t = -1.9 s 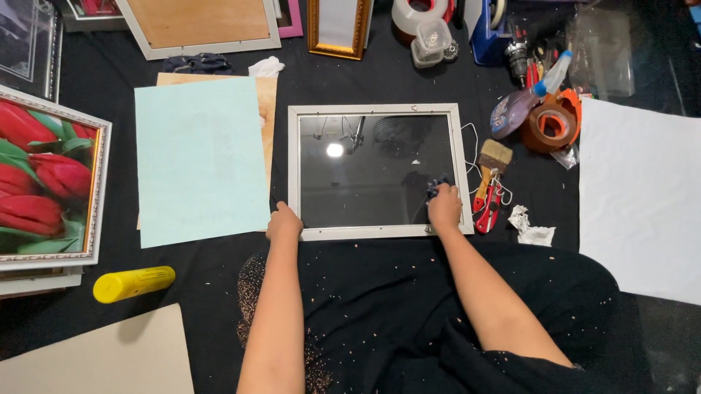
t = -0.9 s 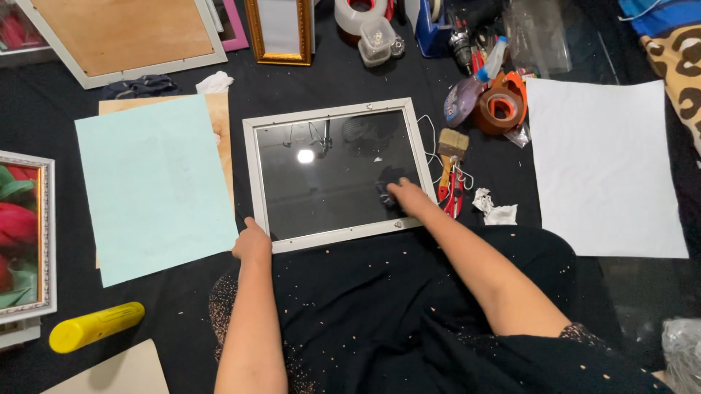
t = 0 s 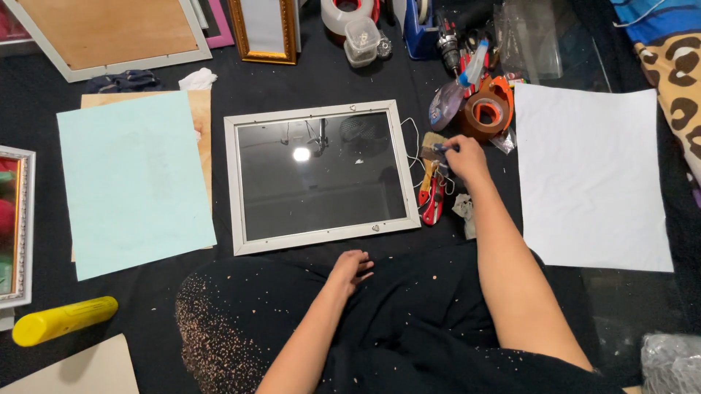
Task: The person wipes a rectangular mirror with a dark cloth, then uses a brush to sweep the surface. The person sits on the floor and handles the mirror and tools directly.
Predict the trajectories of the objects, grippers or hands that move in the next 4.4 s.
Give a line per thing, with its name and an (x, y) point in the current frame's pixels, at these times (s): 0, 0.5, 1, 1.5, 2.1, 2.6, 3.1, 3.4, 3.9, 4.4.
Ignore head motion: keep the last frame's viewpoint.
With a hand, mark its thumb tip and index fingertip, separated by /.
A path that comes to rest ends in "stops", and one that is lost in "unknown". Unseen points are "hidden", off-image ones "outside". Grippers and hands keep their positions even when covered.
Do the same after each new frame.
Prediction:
small dark cloth: (441, 149) (470, 172) stops
paintbrush with red-tipped handle: (430, 163) (430, 163) (440, 155) (448, 156) (398, 178) (227, 209) (411, 146) (297, 152) (328, 135) (300, 120)
left hand: (367, 254)/(363, 252) (346, 244)/(341, 246) (347, 240)/(341, 244) (317, 205)/(322, 203) (227, 200)/(232, 197) (221, 206)/(224, 205) (235, 197)/(239, 196) (241, 195)/(245, 195) (243, 195)/(247, 194) (246, 192)/(251, 191)
right hand: (449, 152)/(445, 146) (446, 171)/(444, 174) (431, 185)/(446, 168) (470, 140)/(483, 135) (408, 172)/(418, 173) (245, 208)/(254, 207) (428, 141)/(433, 142) (317, 155)/(324, 154) (351, 128)/(362, 132) (321, 127)/(327, 126)

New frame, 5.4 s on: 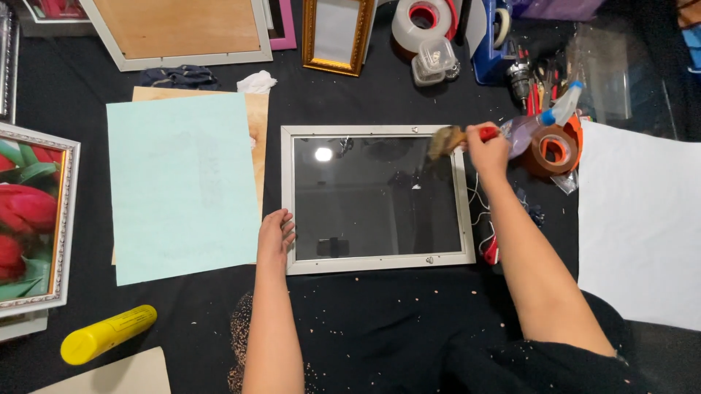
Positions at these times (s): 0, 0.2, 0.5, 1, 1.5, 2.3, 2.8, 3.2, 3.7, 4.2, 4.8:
paintbrush with red-tipped handle: (460, 138) (477, 126) (457, 147) (463, 209) (474, 246) (407, 235) (407, 238) (374, 232) (314, 266) (319, 249) (311, 143)
left hand: (282, 212)/(286, 210) (280, 213)/(283, 212) (282, 214)/(285, 212) (282, 211)/(284, 209) (283, 210)/(284, 209) (285, 208)/(286, 207) (282, 208)/(284, 206) (281, 208)/(283, 206) (275, 208)/(277, 205) (266, 208)/(269, 204) (269, 200)/(273, 197)
right hand: (469, 128)/(470, 133) (473, 126)/(478, 125) (456, 141)/(460, 142) (462, 208)/(467, 207) (469, 236)/(480, 241) (408, 232)/(411, 231) (408, 238)/(409, 232) (377, 239)/(377, 234) (314, 271)/(316, 267) (319, 245)/(320, 247) (307, 131)/(315, 134)

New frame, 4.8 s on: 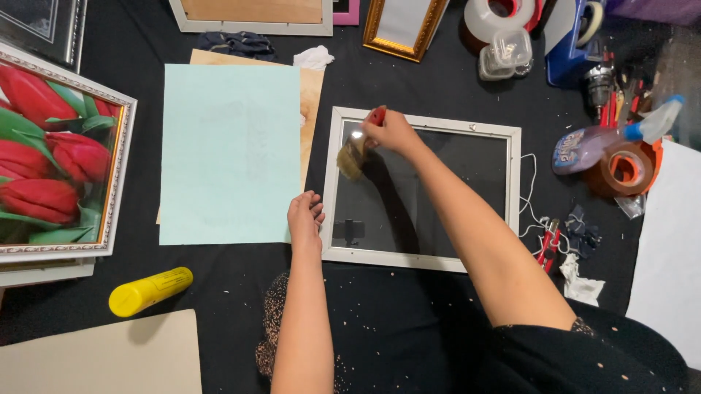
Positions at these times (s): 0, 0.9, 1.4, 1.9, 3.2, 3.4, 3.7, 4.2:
paintbrush with red-tipped handle: (360, 142) (568, 142) (380, 158) (430, 176) (509, 217) (563, 223) (487, 236) (507, 207)
left hand: (309, 196)/(313, 193) (311, 194)/(315, 191) (311, 194)/(315, 192) (311, 195)/(315, 193) (309, 198)/(310, 196) (307, 199)/(308, 197) (303, 204)/(302, 202) (307, 204)/(308, 205)
right hand: (358, 130)/(365, 133) (560, 136)/(564, 141) (380, 157)/(385, 158) (440, 166)/(443, 169) (516, 210)/(517, 210) (564, 219)/(566, 216) (483, 237)/(484, 232) (506, 209)/(511, 202)

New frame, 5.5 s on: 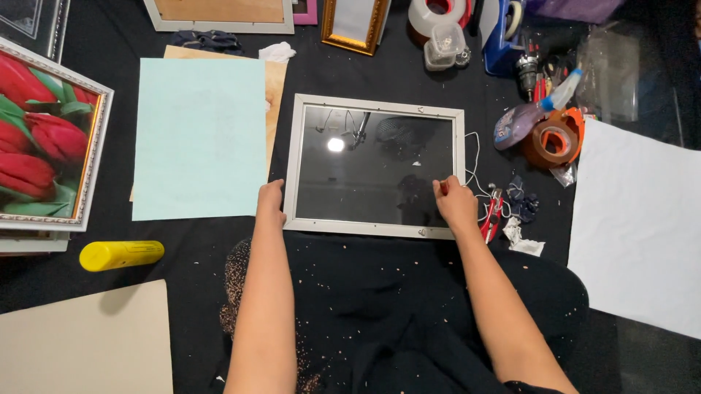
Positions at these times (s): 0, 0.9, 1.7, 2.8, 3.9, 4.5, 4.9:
paintbrush with red-tipped handle: (442, 188) (372, 198) (478, 180) (462, 131) (478, 222) (472, 201) (403, 193)
left hand: (283, 180)/(274, 184) (290, 181)/(285, 184) (290, 181)/(285, 183) (290, 180)/(291, 181) (296, 184)/(296, 187) (291, 183)/(293, 185) (290, 173)/(294, 171)
right hand: (433, 181)/(445, 191) (370, 191)/(368, 191) (473, 169)/(472, 174) (458, 130)/(460, 131) (468, 212)/(475, 221) (469, 194)/(468, 198) (400, 188)/(406, 194)

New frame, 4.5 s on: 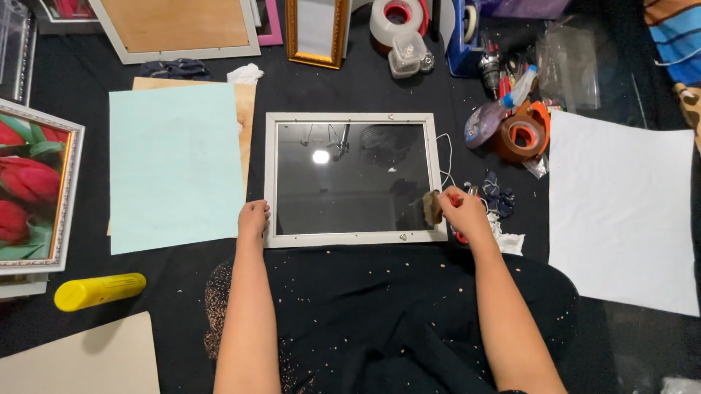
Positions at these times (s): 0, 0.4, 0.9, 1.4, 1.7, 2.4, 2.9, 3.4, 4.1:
paintbrush with red-tipped handle: (441, 205) (374, 203) (326, 186) (448, 154) (372, 156) (332, 122) (449, 114) (446, 112) (442, 147)
left hand: (264, 204)/(267, 205) (261, 193)/(266, 191) (254, 192)/(255, 191) (263, 187)/(265, 187) (266, 184)/(269, 185) (269, 184)/(271, 186) (272, 186)/(273, 187) (272, 180)/(274, 182) (275, 181)/(276, 181)
right hand: (437, 198)/(438, 202) (371, 199)/(378, 203) (324, 179)/(323, 182) (443, 148)/(445, 153) (373, 150)/(378, 154) (337, 113)/(333, 114) (452, 105)/(452, 111) (446, 107)/(451, 110) (442, 137)/(441, 141)

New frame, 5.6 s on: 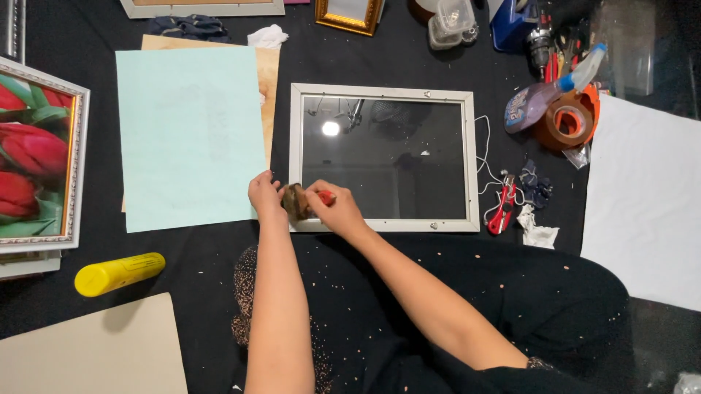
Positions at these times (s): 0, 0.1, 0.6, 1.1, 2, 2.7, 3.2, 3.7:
paintbrush with red-tipped handle: (306, 200) (320, 190) (489, 137) (307, 121) (461, 104) (468, 147) (478, 183) (319, 191)
left hand: (268, 174)/(269, 172) (267, 176)/(268, 174) (277, 169)/(278, 167) (286, 162)/(286, 162) (288, 161)/(292, 160) (288, 165)/(289, 165) (280, 167)/(282, 166) (265, 168)/(266, 166)
right hand: (306, 196)/(306, 198) (320, 186)/(319, 188) (485, 132)/(488, 137) (306, 113)/(306, 119) (467, 96)/(464, 96) (467, 142)/(467, 141) (476, 176)/(475, 179) (311, 197)/(315, 196)

